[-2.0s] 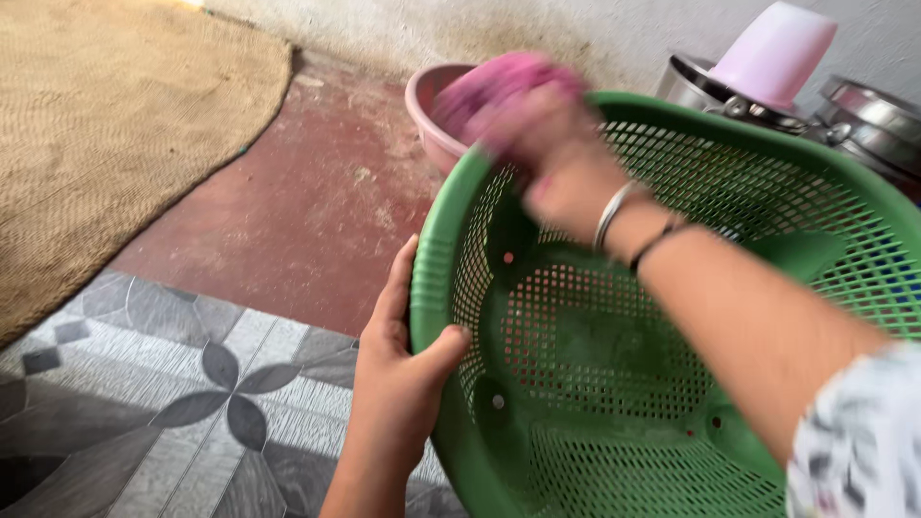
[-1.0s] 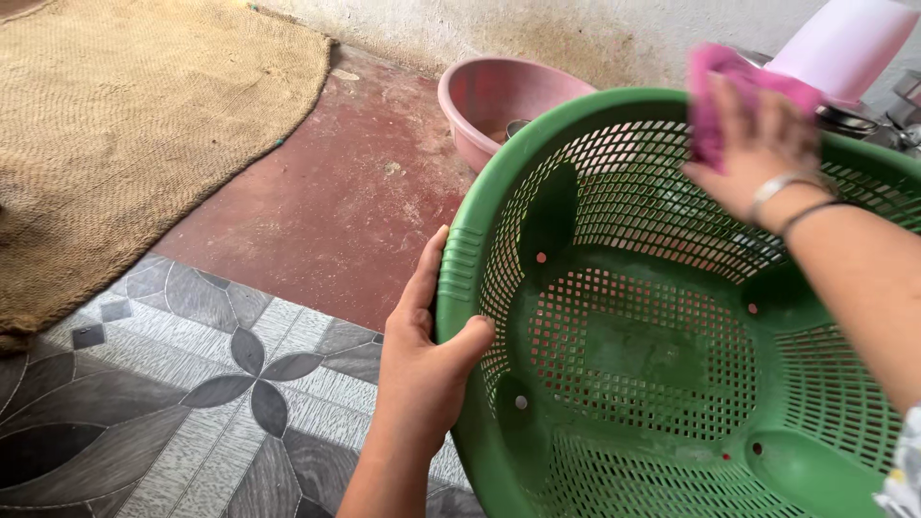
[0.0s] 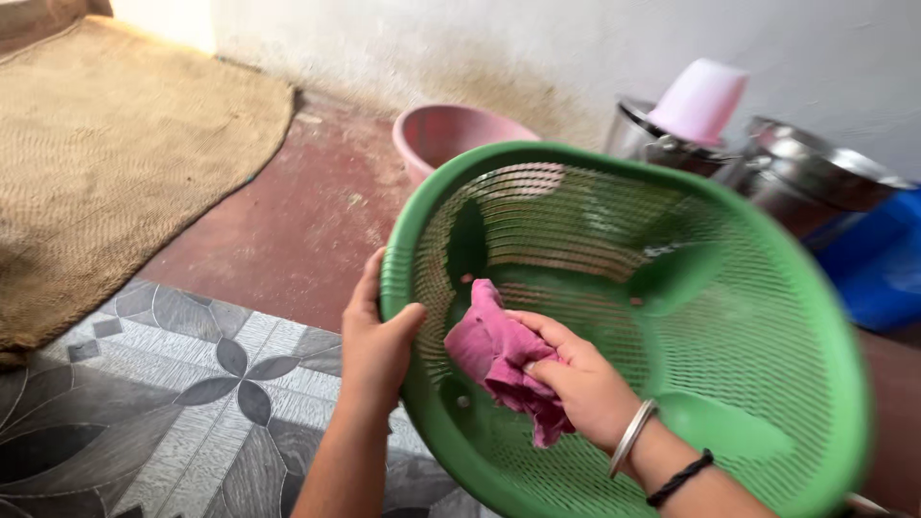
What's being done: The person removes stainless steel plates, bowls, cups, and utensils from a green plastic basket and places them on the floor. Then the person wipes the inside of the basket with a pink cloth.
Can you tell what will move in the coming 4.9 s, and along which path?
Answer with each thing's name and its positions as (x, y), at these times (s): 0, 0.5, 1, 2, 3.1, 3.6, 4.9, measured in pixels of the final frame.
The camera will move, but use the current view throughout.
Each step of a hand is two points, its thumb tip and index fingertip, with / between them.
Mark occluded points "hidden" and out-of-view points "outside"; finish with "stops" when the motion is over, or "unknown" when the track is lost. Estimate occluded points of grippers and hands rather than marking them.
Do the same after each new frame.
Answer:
green plastic basket: (612, 338) (563, 322) (569, 331) (533, 299) (526, 297) (531, 299) (518, 259)
pink cloth: (507, 360) (739, 339) (771, 306) (437, 318) (453, 339) (441, 417) (459, 298)
left hand: (419, 306)/(391, 245) (366, 301)/(322, 261) (379, 290)/(343, 237) (382, 249)/(406, 206) (340, 232)/(358, 180) (340, 230)/(358, 177) (340, 244)/(358, 176)
right hand: (534, 370)/(508, 317) (785, 337)/(749, 275) (797, 308)/(750, 249) (436, 349)/(424, 312) (453, 352)/(444, 330) (441, 420)/(406, 391) (449, 313)/(445, 315)

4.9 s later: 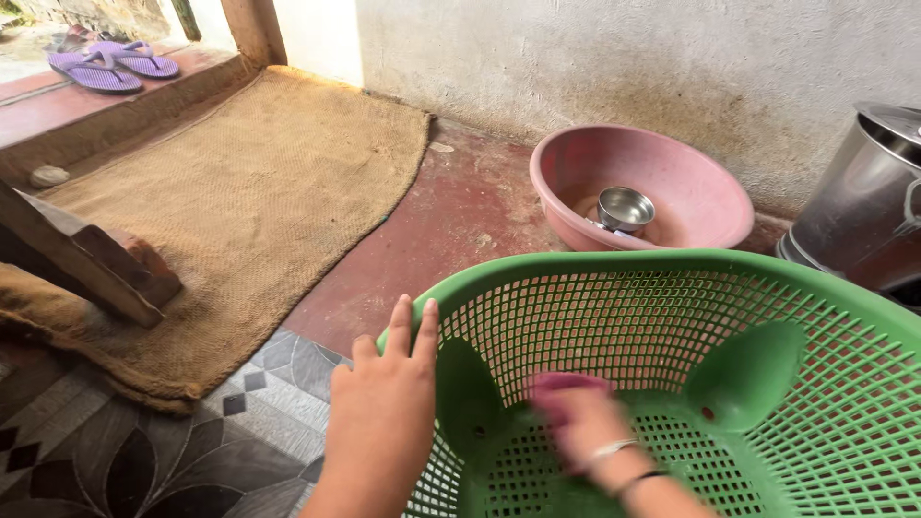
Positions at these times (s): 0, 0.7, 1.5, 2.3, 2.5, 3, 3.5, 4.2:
green plastic basket: (640, 424) (617, 426) (616, 438) (620, 448) (611, 432) (622, 441) (620, 436) (619, 433)
pink cloth: (566, 400) (626, 404) (495, 487) outside outside outside outside (389, 408)
left hand: (402, 388)/(427, 297) (414, 398)/(435, 301) (417, 387)/(433, 299) (416, 410)/(361, 328) (385, 424)/(359, 338) (373, 424)/(355, 334) (372, 422)/(353, 334) (359, 351)/(375, 331)
right hand: (552, 421)/(547, 419) (600, 407)/(602, 396) outside/(484, 497) outside outside outside outside (432, 426)/(410, 364)

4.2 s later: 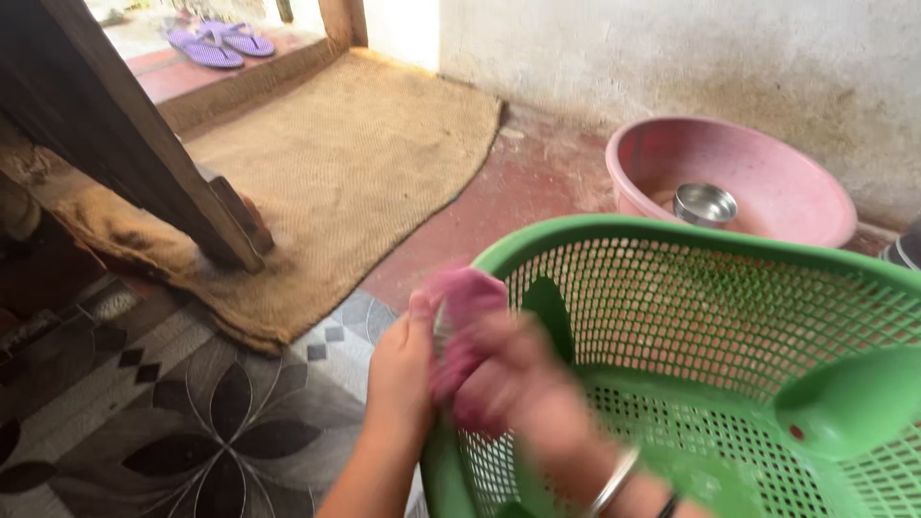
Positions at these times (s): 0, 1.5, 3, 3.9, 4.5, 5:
green plastic basket: (676, 396) (706, 423) (698, 438) (669, 416) (674, 426) (685, 413)
pink cloth: (463, 338) (806, 283) (576, 429) (662, 262) outside (480, 420)
left hand: (435, 293)/(448, 281) (459, 340)/(443, 270) (473, 289)/(450, 280) (483, 289)/(463, 270) stops
right hand: (500, 359)/(485, 302) (822, 308)/(804, 259) (623, 427)/(611, 387) (620, 253)/(653, 253) outside/(512, 517) (475, 483)/(457, 419)

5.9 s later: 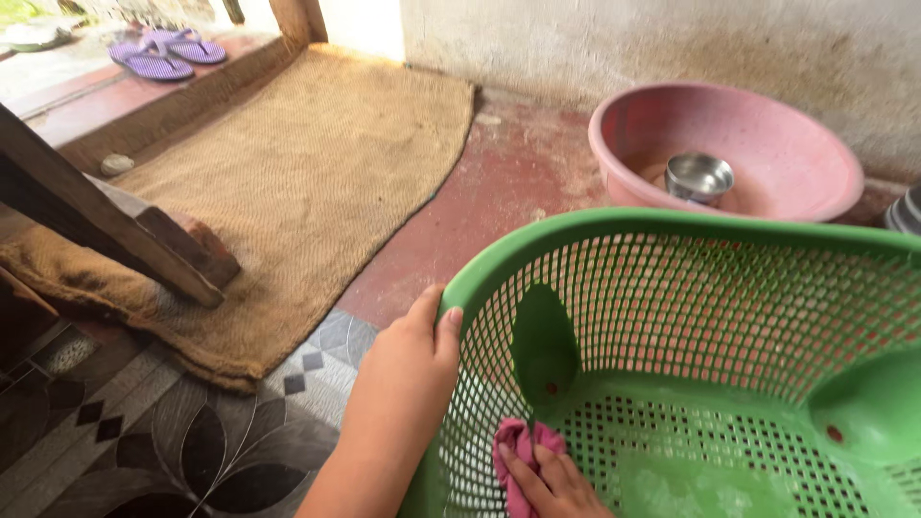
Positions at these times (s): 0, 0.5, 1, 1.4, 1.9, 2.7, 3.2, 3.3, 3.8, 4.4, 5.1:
green plastic basket: (684, 396) (688, 397) (676, 395) (663, 377) (658, 374) (652, 380) (667, 392) (671, 388) (676, 398) (682, 398) (703, 414)
pink cloth: (524, 458) (492, 382) (617, 274) (605, 366) (652, 286) (627, 367) (577, 450) (612, 418) (543, 510) (612, 471) (608, 447)
left hand: (452, 308)/(436, 282) (453, 325)/(425, 293) (491, 308)/(473, 242) (493, 288)/(482, 237) (488, 292)/(476, 231) (484, 296)/(476, 227) (485, 292)/(481, 226) (484, 294)/(479, 229) (488, 297)/(480, 227) (485, 295)/(478, 228) (517, 305)/(510, 229)
right hand: (517, 474)/(503, 429) (490, 445)/(488, 352) (622, 326)/(600, 272) (605, 409)/(573, 358) (661, 336)/(621, 285) (634, 395)/(622, 353) (625, 483)/(610, 471) (649, 441)/(637, 431) outside/(573, 487) (632, 508)/(624, 471) (618, 495)/(606, 450)

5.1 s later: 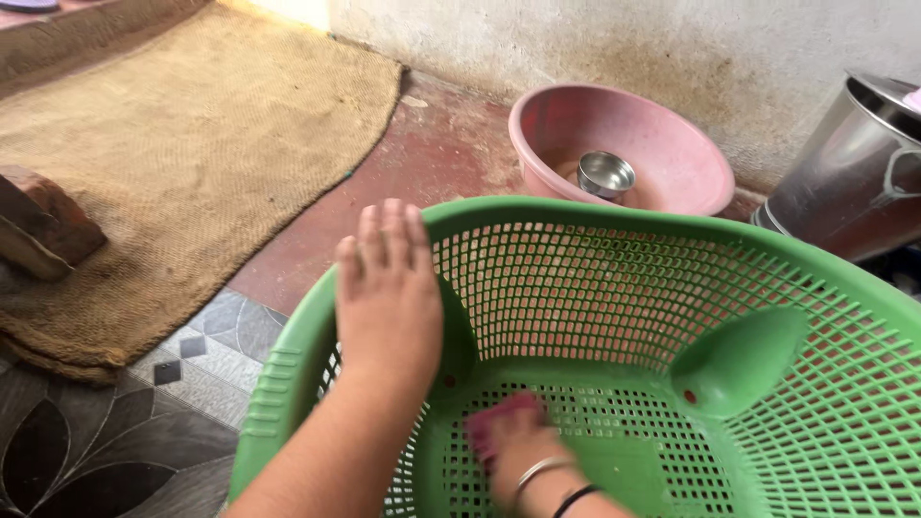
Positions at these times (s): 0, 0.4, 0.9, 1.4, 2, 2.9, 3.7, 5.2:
green plastic basket: (576, 388) (547, 377) (547, 377) (547, 377) (547, 377) (547, 377) (566, 367) (557, 366)
pink cloth: (504, 424) (519, 375) (621, 411) (592, 390) (570, 350) (545, 377) (505, 219) (631, 231)
left hand: (416, 284)/(413, 207) (415, 421)/(426, 366) (402, 430)/(403, 393) (437, 412)/(441, 375) (432, 421)/(446, 378) (476, 422)/(471, 348) (463, 237)/(467, 196) (450, 245)/(455, 197)
right hand: (508, 468)/(502, 427) (557, 399)/(534, 380) (620, 435)/(612, 400) (615, 390)/(586, 363) (570, 373)/(551, 346) (560, 358)/(537, 339) (530, 230)/(519, 176) (637, 249)/(626, 190)

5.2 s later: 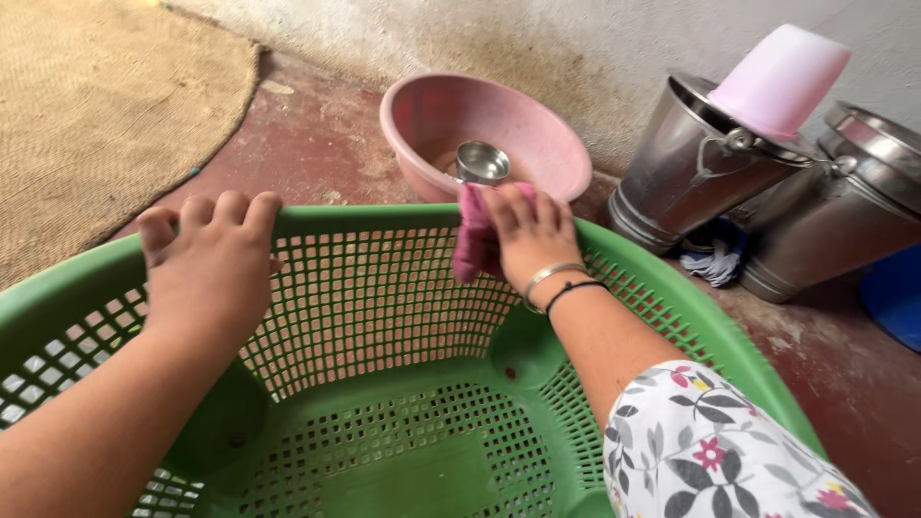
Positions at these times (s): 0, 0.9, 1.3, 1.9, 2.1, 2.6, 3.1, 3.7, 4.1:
green plastic basket: (403, 388) (394, 381) (369, 398) (354, 395) (359, 389) (383, 389) stops
pink cloth: (489, 227) (669, 333) (630, 295) (705, 398) (701, 345) (663, 371) (581, 357) (601, 280) (556, 377)
left hand: (270, 258)/(271, 200) (289, 304)/(327, 214) (472, 483)/(479, 414) (483, 473)/(480, 430) (487, 481)/(479, 426) (460, 511)/(467, 439) (406, 489)/(441, 434) (408, 495)/(442, 440) (463, 509)/(478, 421)
right hand: (498, 246)/(479, 184) (682, 371)/(702, 283) (640, 327)/(658, 245) (703, 395)/(686, 348) (631, 355)/(610, 319) (654, 412)/(632, 402) (582, 389)/(535, 357) (600, 316)/(557, 274) (583, 409)/(532, 392)

